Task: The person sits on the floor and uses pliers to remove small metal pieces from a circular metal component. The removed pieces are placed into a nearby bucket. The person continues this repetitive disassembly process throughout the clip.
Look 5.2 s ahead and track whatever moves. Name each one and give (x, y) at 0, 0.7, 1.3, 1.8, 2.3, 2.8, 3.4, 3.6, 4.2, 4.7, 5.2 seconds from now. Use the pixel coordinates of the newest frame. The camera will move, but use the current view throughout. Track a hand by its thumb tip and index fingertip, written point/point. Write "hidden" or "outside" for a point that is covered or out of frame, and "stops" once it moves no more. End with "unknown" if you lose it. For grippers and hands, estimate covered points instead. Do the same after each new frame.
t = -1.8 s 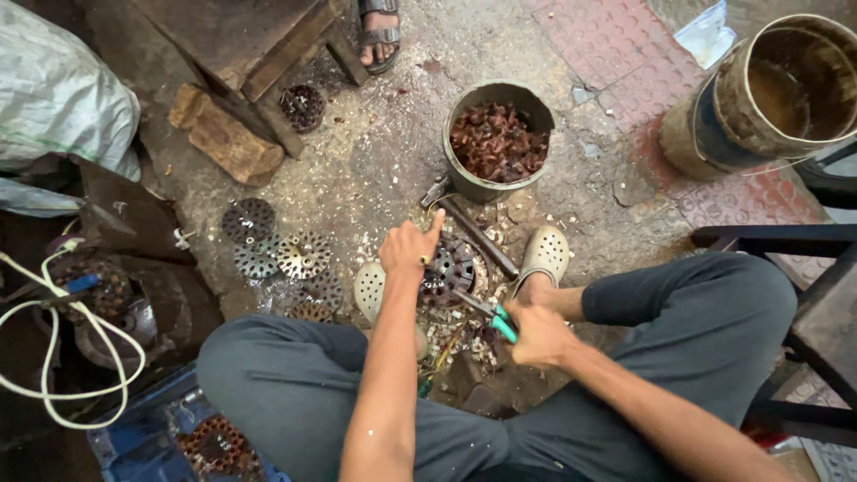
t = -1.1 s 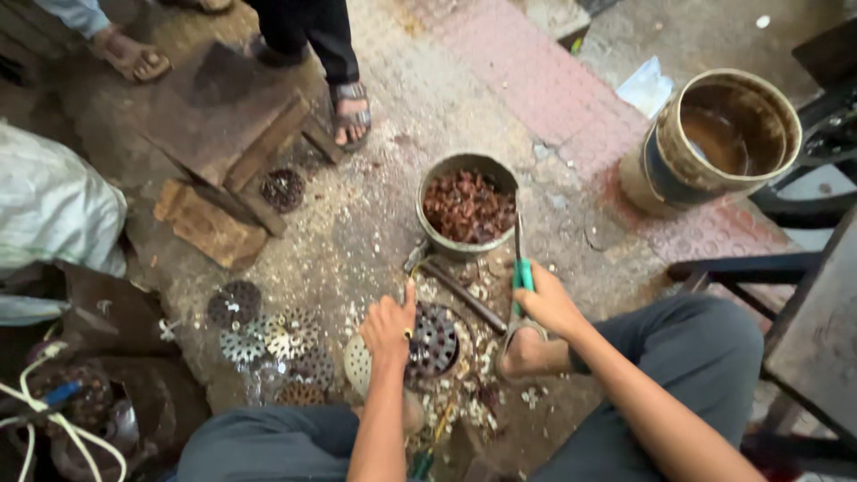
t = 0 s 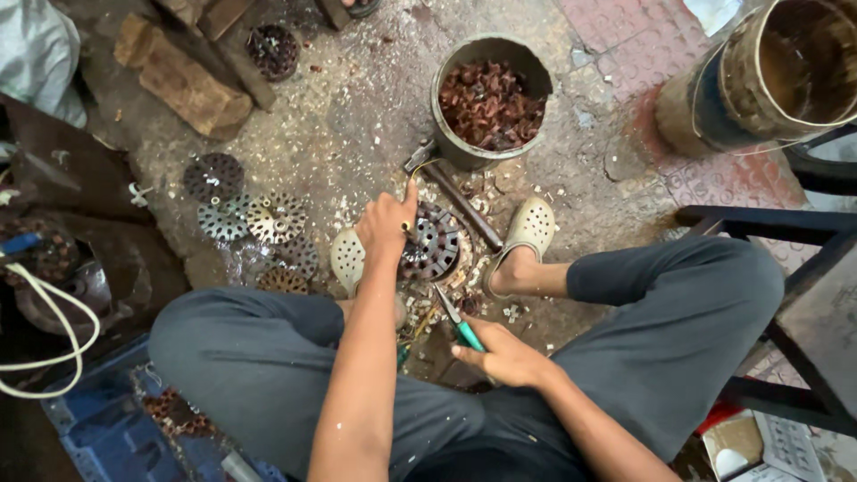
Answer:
green-handled pliers: (462, 325) (461, 312) (468, 317) (470, 295) (494, 285) (508, 258) (501, 283) (509, 289) (513, 284) (512, 273) (505, 275)
round slotted motor stator with shaft: (423, 242) (426, 243) (430, 243) (428, 236) (430, 240) (436, 227) (434, 238) (441, 245) (444, 246) (441, 248) (436, 250)
left hand: (413, 181)/(393, 206) (407, 191)/(394, 212) (419, 197)/(400, 216) (426, 209)/(405, 214) (429, 215)/(412, 218) (433, 205)/(412, 205) (437, 218)/(419, 202) (443, 226)/(423, 203) (447, 226)/(427, 210) (446, 225)/(428, 210) (440, 229)/(424, 209)
right hand: (455, 348)/(454, 319) (458, 326)/(469, 301) (456, 312)/(451, 325) (456, 308)/(462, 300) (501, 310)/(500, 294) (516, 286)/(510, 259) (508, 286)/(510, 303) (506, 308)/(510, 305) (514, 303)/(519, 282) (512, 292)/(521, 277) (517, 291)/(507, 275)

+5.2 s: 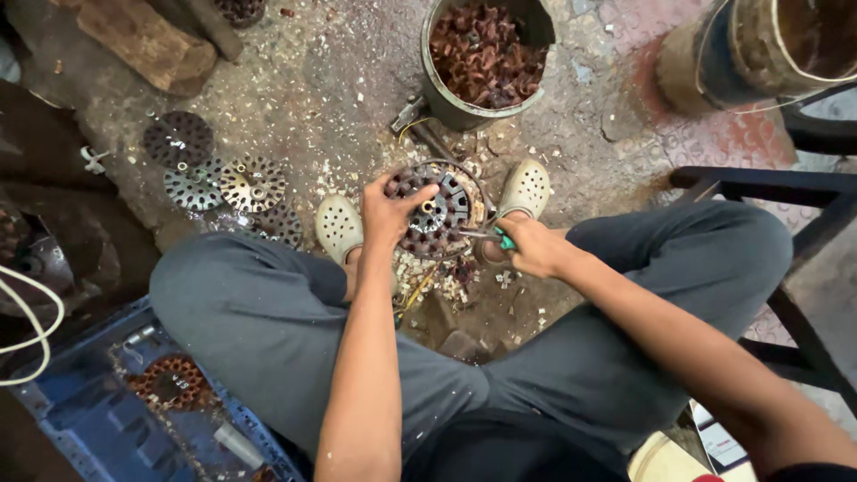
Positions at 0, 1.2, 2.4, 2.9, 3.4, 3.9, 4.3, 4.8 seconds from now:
green-handled pliers: (498, 237) (504, 262) (514, 228) (482, 282) (481, 292) (504, 270) (508, 260) (516, 257)
round slotted motor stator with shaft: (428, 212) (428, 219) (433, 212) (416, 222) (411, 231) (424, 236) (432, 233) (436, 223)
left hand: (433, 189)/(414, 169) (431, 196)/(412, 174) (432, 187)/(404, 171) (420, 202)/(409, 177) (420, 220)/(398, 170) (399, 181)/(401, 181) (408, 207)/(413, 238) (440, 197)/(439, 229)
right hand: (511, 253)/(500, 237) (489, 277)/(505, 290) (521, 244)/(527, 227) (513, 285)/(464, 280) (484, 304)/(448, 304) (517, 265)/(500, 297) (511, 252)/(478, 272) (518, 256)/(490, 279)

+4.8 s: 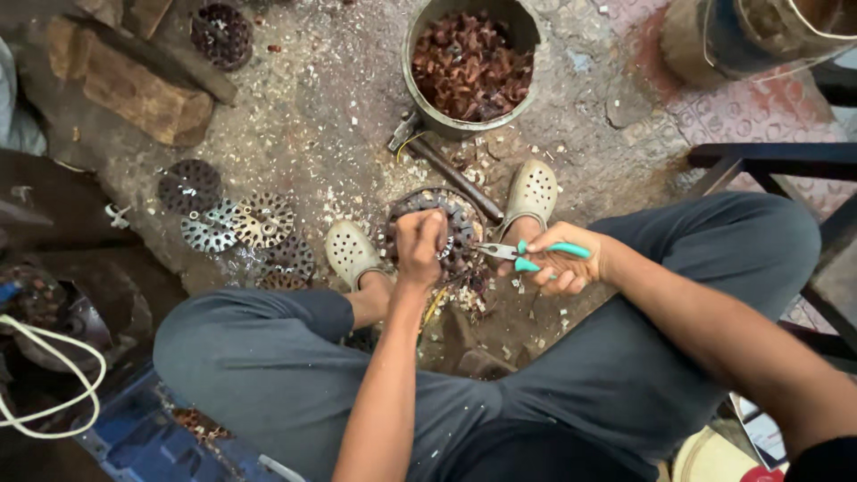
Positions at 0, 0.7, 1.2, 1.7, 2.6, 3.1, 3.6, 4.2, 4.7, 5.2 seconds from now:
green-handled pliers: (522, 256) (520, 261) (519, 271) (524, 234) (532, 252) (520, 252) (510, 243) (517, 224) (515, 272) (517, 279)
left hand: (433, 208)/(436, 239) (474, 190)/(441, 192) (474, 190)/(443, 192) (478, 189)/(438, 196) (468, 180)/(429, 189) (467, 178)/(429, 188) (468, 176)/(431, 185) (462, 180)/(428, 187) stops
right hand: (524, 254)/(498, 280) (534, 277)/(519, 280) (532, 296)/(511, 285) (545, 257)/(522, 225) (562, 270)/(539, 230) (547, 269)/(528, 254) (508, 260)/(509, 240) (537, 238)/(532, 207) (519, 284)/(517, 308) (557, 317)/(527, 264)

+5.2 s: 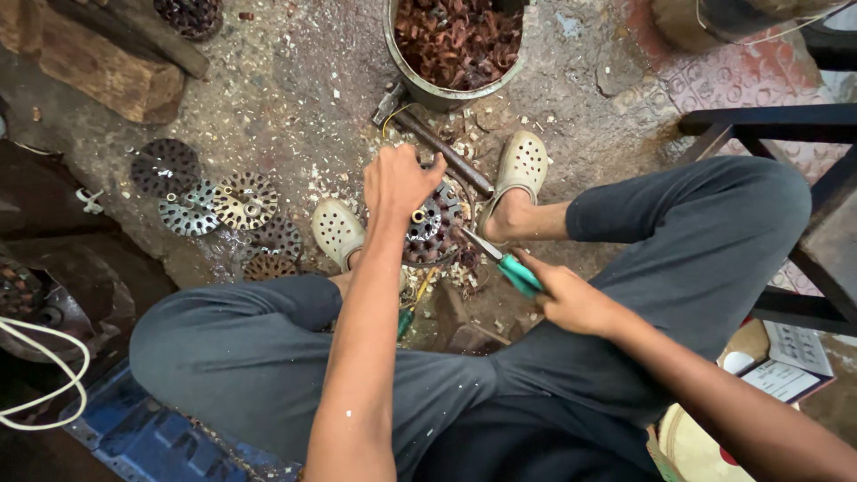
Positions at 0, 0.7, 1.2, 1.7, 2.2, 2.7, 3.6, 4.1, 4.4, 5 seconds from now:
green-handled pliers: (505, 261) (515, 236) (525, 238) (516, 236) (497, 270) (497, 267) (491, 264) (501, 261) stops
left hand: (443, 158)/(411, 169) (446, 156)/(414, 163) (444, 155)/(414, 162) (444, 154)/(412, 162) (442, 151)/(417, 155) (442, 152)/(416, 158) (393, 236)/(407, 201) (393, 236)/(408, 202) (394, 237)/(416, 198) (395, 237)/(417, 196)
right hand: (546, 298)/(515, 246) (559, 266)/(529, 208) (573, 263)/(538, 208) (547, 250)/(526, 204) (497, 274)/(495, 292) (506, 296)/(505, 245) (512, 310)/(502, 240) (521, 302)/(516, 233) (515, 298)/(506, 233) (520, 296)/(507, 231)

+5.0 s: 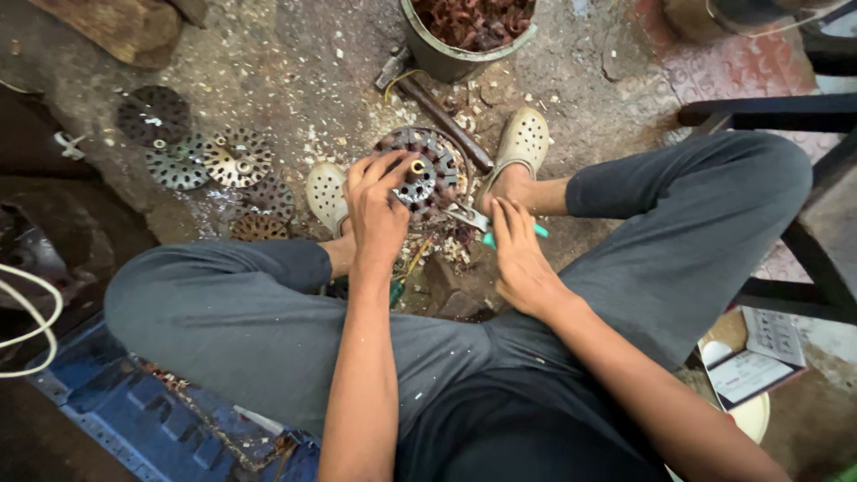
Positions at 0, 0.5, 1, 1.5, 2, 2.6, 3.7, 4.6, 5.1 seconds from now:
green-handled pliers: (490, 228) (494, 211) (470, 233) (479, 221) (487, 201) (473, 212) (470, 245) (463, 236) (487, 200)
round slotted motor stator with shaft: (416, 175) (414, 166) (406, 163) (406, 173) (408, 158) (419, 154) (416, 168) (416, 160) (419, 152)
left hand: (389, 198)/(414, 156) (400, 184)/(406, 150) (413, 168)/(403, 144) (411, 143)/(385, 116) (410, 140)/(387, 117) (420, 133)/(404, 101) (414, 150)/(386, 118) (410, 136)/(391, 110) (425, 120)/(383, 110)
right hand: (509, 268)/(501, 200) (486, 231)/(499, 223) (483, 260)/(469, 226) (502, 240)/(487, 189) (479, 221)/(497, 218) (470, 236)/(498, 227) (466, 279)/(466, 263) (481, 272)/(459, 268) (512, 225)/(505, 185)

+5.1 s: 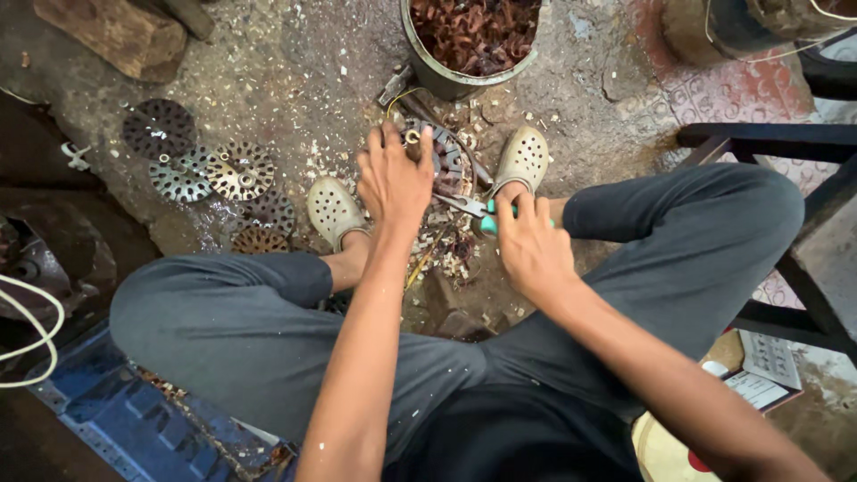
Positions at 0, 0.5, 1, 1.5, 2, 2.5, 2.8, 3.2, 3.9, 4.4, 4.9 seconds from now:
green-handled pliers: (487, 214) (492, 223) (477, 240) (484, 216) (478, 229) (547, 144) (515, 5) (543, 24) (489, 230) (472, 233) (476, 213)
small clump of copper wire: hidden hidden (444, 196) (441, 193) (460, 180) (533, 85) hidden hidden hidden hidden hidden
left hand: (430, 133)/(388, 120) (432, 140)/(382, 123) (426, 144)/(388, 125) (431, 135)/(391, 119) (431, 138)/(391, 120) (426, 145)/(389, 124) (421, 151)/(386, 132) (419, 147)/(384, 124) (434, 158)/(390, 119) (447, 131)/(417, 105) (428, 132)/(402, 105)
right hand: (511, 240)/(507, 200) (502, 245)/(500, 242) (479, 256)/(469, 269) (499, 249)/(493, 199) (487, 234)/(471, 244) (541, 173)/(542, 168) (517, 24)/outside (539, 71)/(530, 41) (494, 255)/(502, 255) (467, 244)/(470, 229) (472, 222)/(472, 208)

